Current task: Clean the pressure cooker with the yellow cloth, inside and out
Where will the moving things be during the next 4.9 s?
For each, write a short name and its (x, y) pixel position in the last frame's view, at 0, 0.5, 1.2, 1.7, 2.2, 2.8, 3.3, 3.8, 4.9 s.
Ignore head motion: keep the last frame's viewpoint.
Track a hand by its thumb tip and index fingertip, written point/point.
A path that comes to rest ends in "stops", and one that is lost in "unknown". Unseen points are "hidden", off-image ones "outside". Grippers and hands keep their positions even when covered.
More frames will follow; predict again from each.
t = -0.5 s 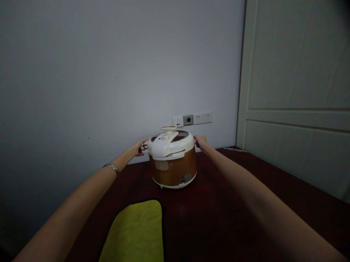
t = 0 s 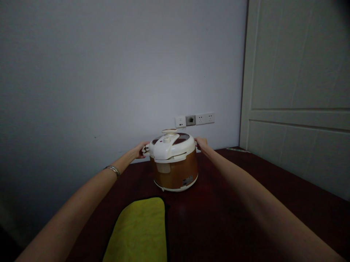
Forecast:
white pressure cooker lid: (172, 144) (175, 146) (175, 147) stops
right hand: (194, 140)/(194, 142) (196, 142)/(197, 144) (196, 141)/(198, 145) (196, 140)/(199, 148) (187, 124)/(188, 125) (166, 135)/(164, 132) (163, 135)/(168, 134) stops

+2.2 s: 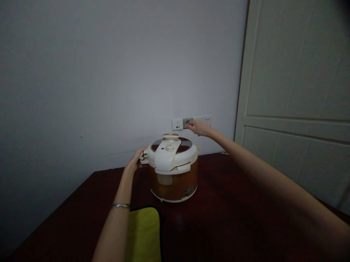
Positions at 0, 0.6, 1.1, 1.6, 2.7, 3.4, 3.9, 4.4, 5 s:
white pressure cooker lid: (172, 151) (172, 153) (173, 154) (173, 154) (173, 153) (173, 151) (173, 149) (173, 146) (188, 125)
right hand: (186, 127)/(187, 129) (164, 138)/(161, 135) (160, 139)/(165, 137) (163, 139)/(165, 137) (162, 139)/(165, 138) (162, 137)/(164, 137) (162, 136)/(164, 136) (163, 133)/(164, 133) (180, 112)/(180, 114)

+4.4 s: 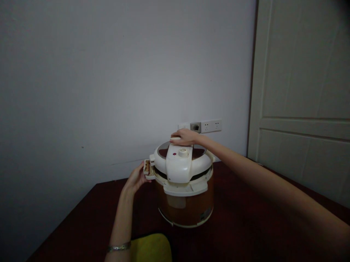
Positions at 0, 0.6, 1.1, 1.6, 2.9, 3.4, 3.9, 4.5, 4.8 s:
orange pressure cooker body: (185, 202) (185, 198) (185, 197) (185, 197) stops
white pressure cooker lid: (183, 157) (200, 132) (242, 139) (245, 163) (229, 177) (229, 179) (230, 175) stops
left hand: (147, 162)/(153, 163) (146, 161)/(154, 162) (145, 161)/(154, 163) (145, 161)/(154, 162) (145, 161)/(154, 163) (145, 161)/(154, 163) (136, 157)/(140, 159) (161, 156)/(156, 158) (161, 159)/(154, 160)
right hand: (171, 142)/(172, 141) (190, 118)/(189, 119) (228, 124)/(229, 124) (233, 148)/(236, 149) (215, 162)/(221, 161) (216, 162)/(220, 162) (213, 142)/(211, 144) (199, 151)/(200, 153) (202, 156)/(200, 156)

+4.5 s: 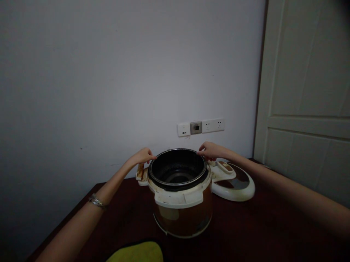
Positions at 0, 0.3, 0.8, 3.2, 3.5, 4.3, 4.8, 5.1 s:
dark metal inner pot: (178, 168) (178, 169) (176, 164) (304, 247) (303, 245) (296, 233) stops
yellow cloth with black trim: (138, 253) (138, 253) (138, 253) (138, 253) (138, 253) (138, 253) outside outside
left hand: (156, 160)/(151, 162) (157, 162)/(149, 164) (155, 155)/(146, 157) (266, 255)/(260, 253) (262, 252)/(261, 252) outside/(143, 261) (132, 261)/(139, 250) outside

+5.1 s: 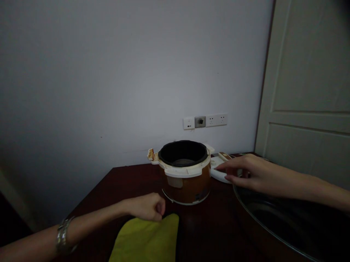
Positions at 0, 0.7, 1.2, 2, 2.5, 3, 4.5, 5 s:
orange pressure cooker body: (185, 178) (185, 178) (185, 178) (185, 178) (185, 178) (182, 172) stops
yellow cloth with black trim: (147, 240) (185, 151) (195, 125) (183, 126) (192, 134) (178, 159) (183, 165) hidden
left hand: (158, 220)/(161, 218) (185, 127)/(186, 127) (166, 107)/(165, 107) (177, 113)/(179, 118) (154, 134)/(154, 137) (155, 145)/(158, 147) (158, 146)/(159, 146) (159, 146)/(159, 146)
right hand: (226, 179)/(214, 171) (208, 153)/(193, 132) (183, 103)/(176, 95) (193, 126)/(190, 122) (187, 132)/(186, 130) (188, 166)/(177, 164) (174, 171)/(171, 174) unknown

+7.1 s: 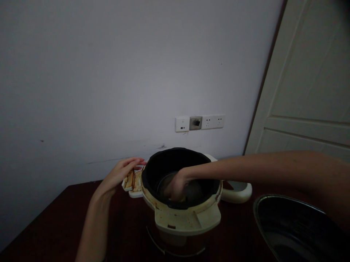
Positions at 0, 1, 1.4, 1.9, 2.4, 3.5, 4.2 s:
yellow cloth with black trim: (176, 199) (195, 177) (201, 170) (197, 178) (191, 191) (201, 165) (202, 171)
left hand: (142, 160)/(145, 161) (138, 164)/(140, 169) (139, 171)/(139, 172) (140, 171)/(140, 169) (140, 172)/(142, 169) (128, 165)/(141, 176) (132, 160)/(139, 172)
right hand: (172, 204)/(169, 206) (164, 173)/(167, 171) (196, 168)/(194, 166) unknown

